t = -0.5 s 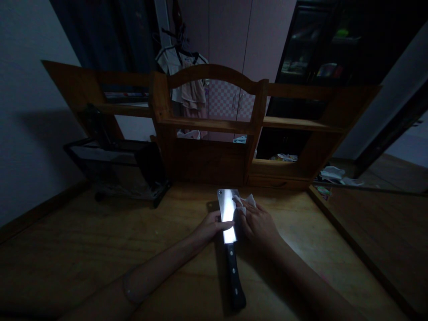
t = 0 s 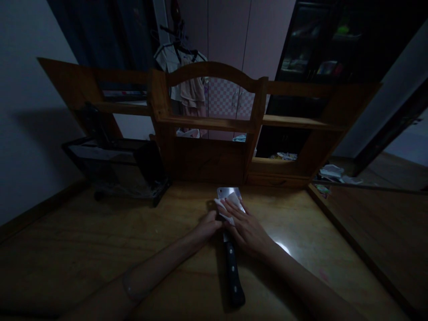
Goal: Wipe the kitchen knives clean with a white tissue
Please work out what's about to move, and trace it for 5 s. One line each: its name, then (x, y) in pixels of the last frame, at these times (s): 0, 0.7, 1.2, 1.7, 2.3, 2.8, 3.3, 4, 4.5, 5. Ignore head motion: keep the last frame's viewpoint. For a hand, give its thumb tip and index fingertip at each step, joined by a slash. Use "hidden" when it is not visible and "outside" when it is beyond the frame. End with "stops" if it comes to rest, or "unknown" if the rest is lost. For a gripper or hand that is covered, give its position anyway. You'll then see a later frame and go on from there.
white tissue: (228, 206) (242, 203) (245, 194) (230, 204) (245, 205) (231, 206) (243, 205) (233, 204) (245, 206) (238, 199)
left hand: (233, 224)/(234, 213) (236, 223)/(237, 215) (235, 223)/(237, 214) (235, 230)/(238, 220) stops
right hand: (229, 224)/(219, 207) (239, 213)/(231, 201) (241, 209)/(235, 192) (230, 222)/(223, 203) (242, 211)/(238, 207) (230, 224)/(222, 206) (240, 214)/(235, 205) (233, 221)/(223, 205) (241, 215)/(238, 211) (240, 212)/(233, 195)

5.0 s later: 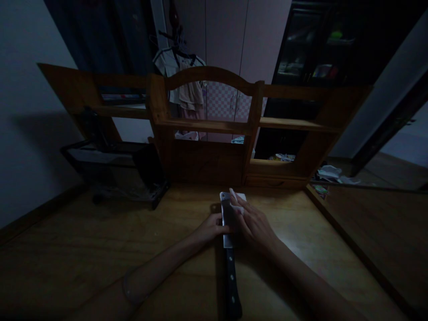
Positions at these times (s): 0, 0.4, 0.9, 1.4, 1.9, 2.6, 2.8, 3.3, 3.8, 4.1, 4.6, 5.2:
white tissue: (237, 200) (232, 205) (241, 207) (242, 197) (233, 205) (250, 203) (237, 198) (235, 205) (250, 202) (228, 204) (235, 205) (246, 207)
right hand: (239, 213)/(231, 196) (233, 219)/(225, 204) (240, 213)/(236, 210) (241, 211)/(234, 199) (233, 219)/(224, 208) (246, 210)/(243, 207) (238, 213)/(231, 197) (233, 220)/(225, 207) (248, 212)/(244, 210) (232, 219)/(224, 202) (234, 218)/(225, 204) (241, 211)/(243, 217)

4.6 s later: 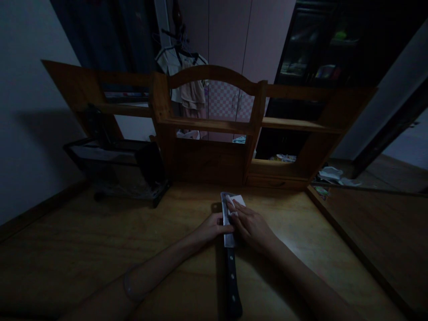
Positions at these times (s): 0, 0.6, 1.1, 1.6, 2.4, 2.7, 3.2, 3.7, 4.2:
white tissue: (236, 204) (247, 207) (229, 204) (238, 203) (246, 199) (232, 200) (235, 202) (242, 201) (230, 202)
right hand: (235, 218)/(226, 204) (242, 211)/(244, 216) (231, 221)/(223, 204) (236, 216)/(229, 203) (243, 209)/(237, 200) (233, 219)/(226, 201) (233, 219)/(228, 201) (238, 216)/(235, 202) (231, 219)/(225, 201)

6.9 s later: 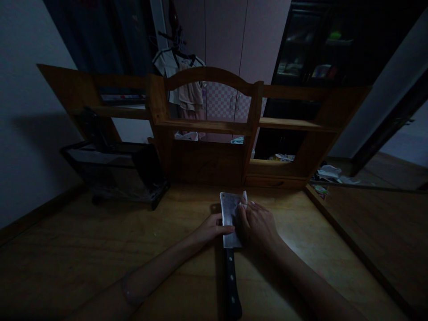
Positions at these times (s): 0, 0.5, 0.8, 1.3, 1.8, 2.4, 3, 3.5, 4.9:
white tissue: (245, 201) (233, 199) (238, 198) (244, 199) (238, 199) (234, 199) (245, 199) (247, 199) (233, 204)
right hand: (241, 209)/(238, 204) (230, 219)/(227, 198) (234, 214)/(231, 196) (238, 210)/(238, 196) (231, 217)/(231, 199) (230, 219)/(226, 200) (239, 210)/(236, 198) (240, 209)/(239, 199) (229, 223)/(224, 205)

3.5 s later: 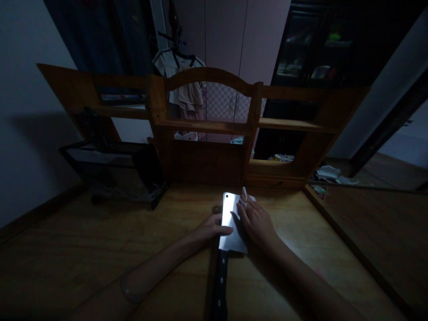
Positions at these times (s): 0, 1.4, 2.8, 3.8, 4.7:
white tissue: (247, 199) (233, 204) (242, 206) (238, 205) (233, 204)
right hand: (239, 209)/(238, 199) (228, 223)/(223, 205) (235, 215)/(234, 210) (231, 219)/(228, 204) (229, 222)/(224, 202)

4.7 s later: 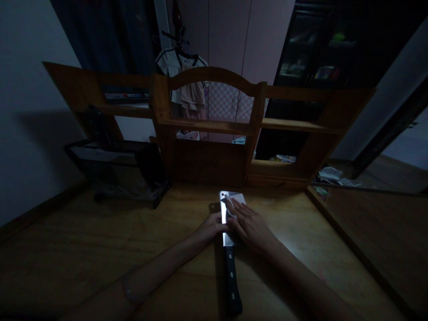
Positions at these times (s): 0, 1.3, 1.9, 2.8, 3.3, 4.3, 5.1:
white tissue: (235, 204) (231, 206) (230, 207) (247, 210) (233, 207) (244, 210) (233, 209)
right hand: (231, 222)/(227, 202) (229, 227)/(222, 207) (230, 229)/(222, 211) (233, 218)/(239, 209) (226, 230)/(220, 211) (231, 223)/(235, 212) (232, 226)/(225, 205)

